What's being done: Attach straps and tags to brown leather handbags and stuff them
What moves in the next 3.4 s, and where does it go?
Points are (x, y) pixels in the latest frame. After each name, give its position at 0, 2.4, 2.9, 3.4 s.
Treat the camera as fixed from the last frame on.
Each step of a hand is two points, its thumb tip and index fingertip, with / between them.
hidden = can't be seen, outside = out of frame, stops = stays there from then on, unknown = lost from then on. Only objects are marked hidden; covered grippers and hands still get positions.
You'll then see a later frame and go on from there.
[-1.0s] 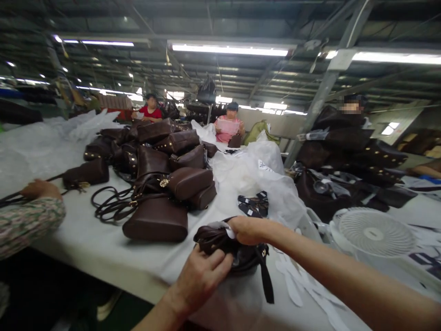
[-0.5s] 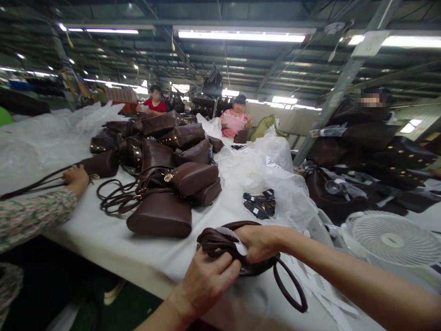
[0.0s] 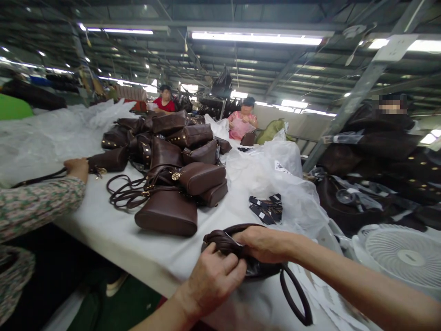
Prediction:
dark brown leather handbag with tag: (241, 255) (248, 253) stops
left hand: (243, 271)/(247, 264) (241, 274)/(241, 268) (242, 266)/(242, 263) (243, 260)/(242, 261)
right hand: (245, 252)/(237, 259) (251, 254)/(248, 258) unknown

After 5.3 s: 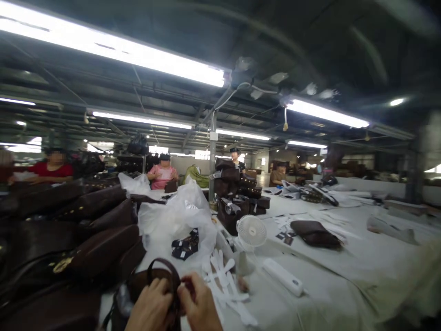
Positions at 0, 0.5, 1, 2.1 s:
dark brown leather handbag with tag: (148, 299) (151, 326) (157, 322) (167, 328)
left hand: (166, 302)/(172, 307) (169, 319)/(179, 296) (181, 302)/(176, 307) (161, 283)/(154, 293)
right hand: (181, 284)/(180, 283) (181, 307)/(187, 298) (185, 310)/(186, 300) (186, 317)/(185, 314)

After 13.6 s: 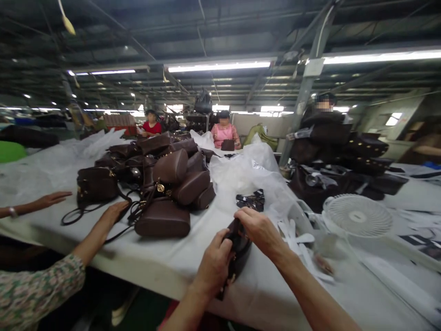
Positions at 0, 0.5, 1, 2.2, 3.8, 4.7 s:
dark brown leather handbag with tag: (236, 248) (241, 241) (242, 238) (242, 249) (246, 235) (252, 244)
left hand: (227, 253)/(236, 247) (233, 242)/(238, 239) (235, 242)/(240, 238) (236, 247)/(238, 226) (244, 245)/(243, 233) (245, 250)/(246, 240)
right hand: (241, 221)/(235, 222) (239, 225)/(236, 230) (242, 228)/(235, 225) (241, 231)/(242, 229) (252, 224)/(251, 232) (239, 241)/(247, 253)

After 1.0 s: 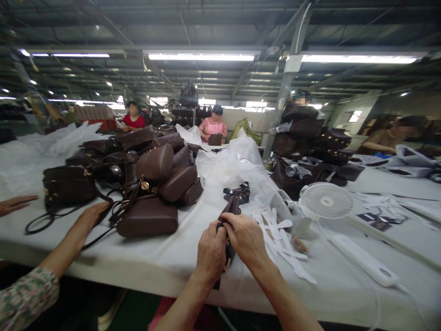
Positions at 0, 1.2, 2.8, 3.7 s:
dark brown leather handbag with tag: (228, 232) (227, 242) (231, 228) (237, 236)
left hand: (222, 236)/(226, 231) (222, 240)/(224, 220) (229, 238)/(229, 227) (231, 242)/(232, 233)
right hand: (227, 222)/(221, 220) (226, 225)/(228, 222) (237, 217)/(236, 225) (225, 234)/(232, 246)

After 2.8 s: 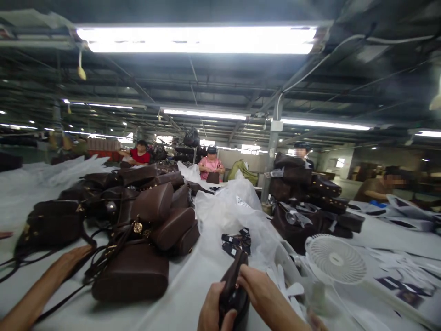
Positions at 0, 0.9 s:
dark brown leather handbag with tag: (234, 290) (242, 303)
left hand: (232, 304)/(232, 287) (234, 312)/(235, 297)
right hand: (240, 274)/(240, 285) (228, 299)/(237, 318)

